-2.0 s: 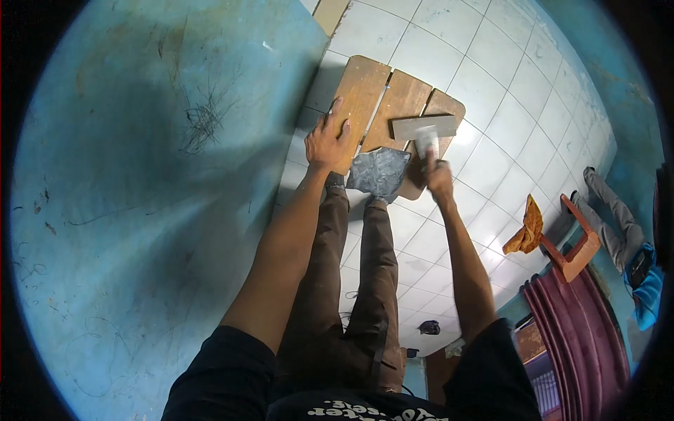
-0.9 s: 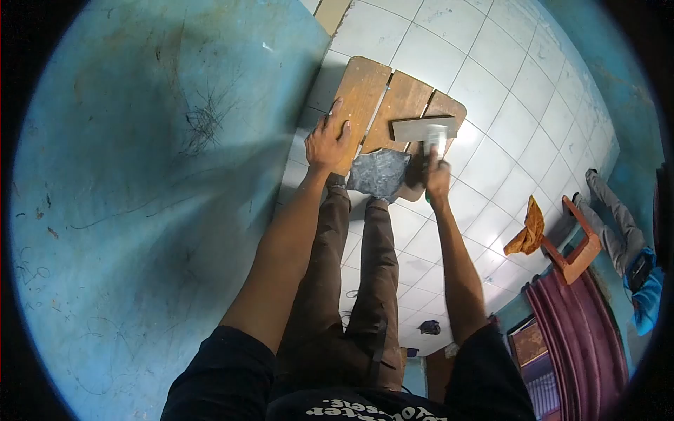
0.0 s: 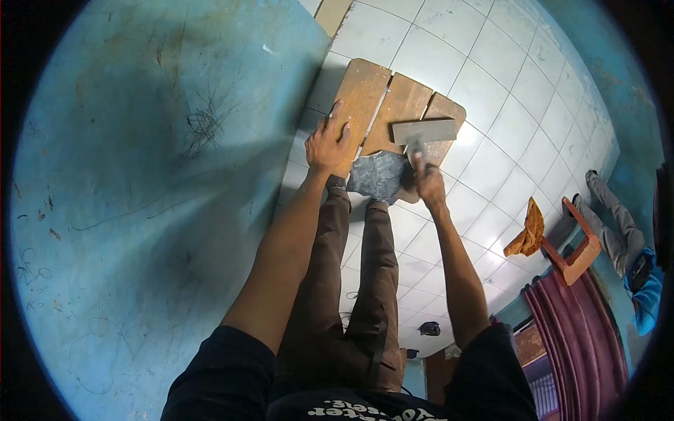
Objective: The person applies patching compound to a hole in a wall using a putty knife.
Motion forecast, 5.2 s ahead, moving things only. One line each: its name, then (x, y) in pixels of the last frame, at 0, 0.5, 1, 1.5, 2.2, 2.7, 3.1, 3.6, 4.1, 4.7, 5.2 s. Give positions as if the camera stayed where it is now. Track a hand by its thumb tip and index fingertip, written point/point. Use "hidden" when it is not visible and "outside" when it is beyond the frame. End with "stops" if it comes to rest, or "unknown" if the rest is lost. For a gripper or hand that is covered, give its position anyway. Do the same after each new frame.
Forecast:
putty knife with green and black handle: (419, 162) (433, 160) (446, 158) (419, 162) (443, 157) (432, 160) (430, 160) (430, 161) (429, 161) (429, 158) (438, 156)

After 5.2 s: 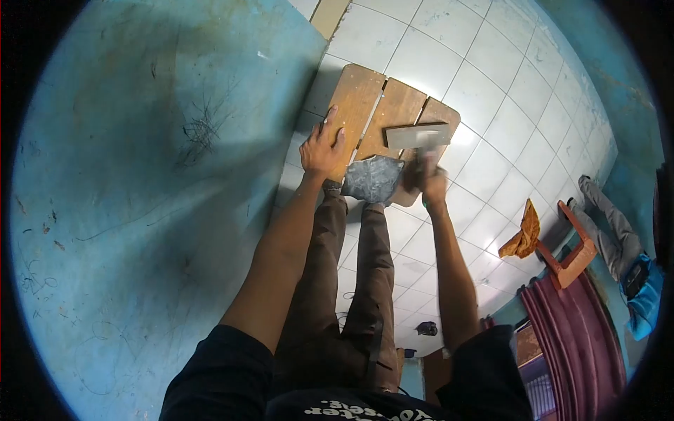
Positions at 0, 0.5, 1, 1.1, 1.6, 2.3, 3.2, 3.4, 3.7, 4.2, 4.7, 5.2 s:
putty knife with green and black handle: (431, 161) (414, 168) (433, 163) (405, 166) (432, 160) (416, 156) outside hidden hidden hidden hidden hidden
left hand: (343, 133)/(334, 107) (342, 133)/(333, 107) (343, 131)/(335, 106) (342, 131)/(334, 107) (343, 132)/(333, 107) (342, 132)/(333, 107) (329, 185)/(310, 163) (306, 247)/(293, 230) (262, 314)/(257, 301) unknown
right hand: (431, 154)/(422, 174) (413, 160)/(410, 183) (421, 152)/(412, 175) (411, 155)/(406, 178) (422, 153)/(415, 178) (415, 152)/(407, 178) unknown

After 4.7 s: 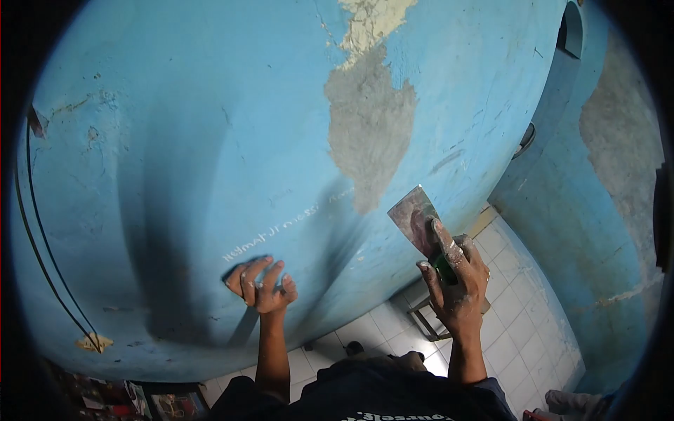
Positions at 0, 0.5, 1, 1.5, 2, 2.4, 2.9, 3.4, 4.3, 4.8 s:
putty knife with green and black handle: (427, 233) (430, 220) (421, 227) (415, 196) (405, 190) (401, 187) (397, 188) (394, 190) (394, 185) (380, 191)
left hand: (278, 270)/(274, 261) (301, 293)/(295, 285) (318, 307)/(302, 292) (317, 294)/(306, 282) (316, 294)/(307, 283) (312, 289)/(305, 280) unknown
right hand: (417, 260)/(432, 216) (413, 254)/(429, 209) (407, 252)/(424, 217) (413, 224)/(421, 188) (407, 225)/(411, 195) (401, 221)/(409, 188) (397, 225)/(405, 186) (395, 223)/(401, 187) (401, 221)/(405, 187) (382, 229)/(388, 199)

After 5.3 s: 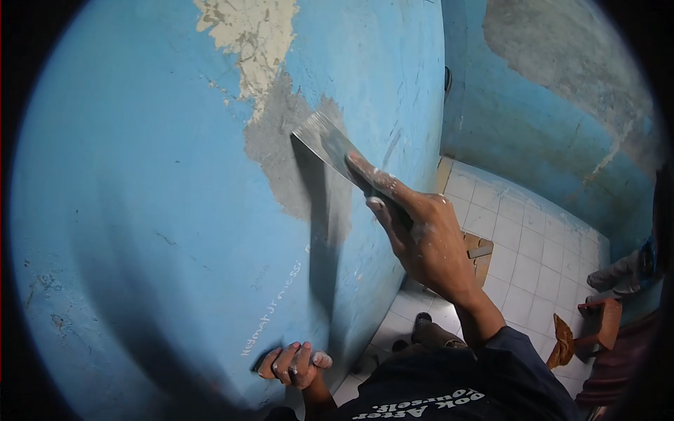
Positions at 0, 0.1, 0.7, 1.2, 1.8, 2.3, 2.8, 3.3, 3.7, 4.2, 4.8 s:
putty knife with green and black handle: (345, 159) (343, 158) (341, 163) (333, 152) (319, 184) (327, 187) (325, 188) (320, 184) (316, 199) (303, 195) (281, 159)
right hand: (373, 208)/(360, 163) (373, 205)/(360, 161) (366, 206)/(358, 166) (362, 207)/(352, 160) (343, 223)/(337, 188) (345, 223)/(336, 186) (346, 219)/(336, 185) (345, 222)/(336, 189) (340, 229)/(328, 194) (330, 231)/(317, 197) (314, 209)/(301, 172)

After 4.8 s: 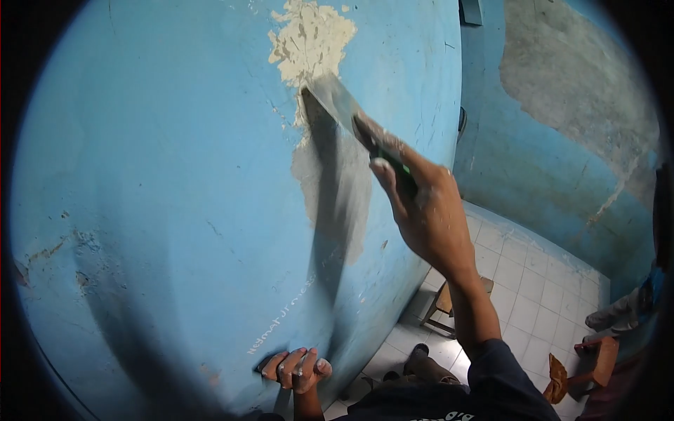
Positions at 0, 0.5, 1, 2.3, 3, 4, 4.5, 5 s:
putty knife with green and black handle: (354, 120) (362, 40) (360, 39) (379, 41) (383, 25) (353, 4) (320, 28) (344, 84)
left hand: (318, 362)/(313, 355) (317, 359)/(313, 353) (318, 356)/(314, 350) (324, 337)/(309, 333) (329, 331)/(306, 328) stops
right hand: (380, 183)/(372, 140) (384, 87)/(381, 58) (384, 66)/(380, 36) (412, 79)/(399, 49) (409, 55)/(394, 23) (395, 53)/(376, 10) (376, 81)/(354, 22) (371, 119)/(346, 59)

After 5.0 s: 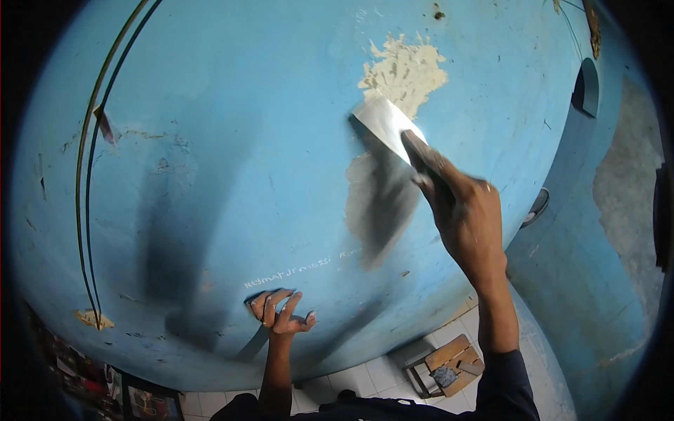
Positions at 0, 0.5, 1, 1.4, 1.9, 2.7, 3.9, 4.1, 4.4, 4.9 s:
putty knife with green and black handle: (403, 139) (405, 113) (419, 107) (425, 98) (425, 91) (446, 62) (442, 44) (443, 49) (435, 66) (440, 57)
right hand: (414, 173)/(412, 121) (414, 152)/(414, 100) (432, 150)/(428, 99) (440, 142)/(432, 99) (437, 136)/(427, 93) (487, 101)/(475, 80) (500, 76)/(472, 52) (493, 88)/(467, 61) (468, 113)/(456, 91) (465, 103)/(455, 64)

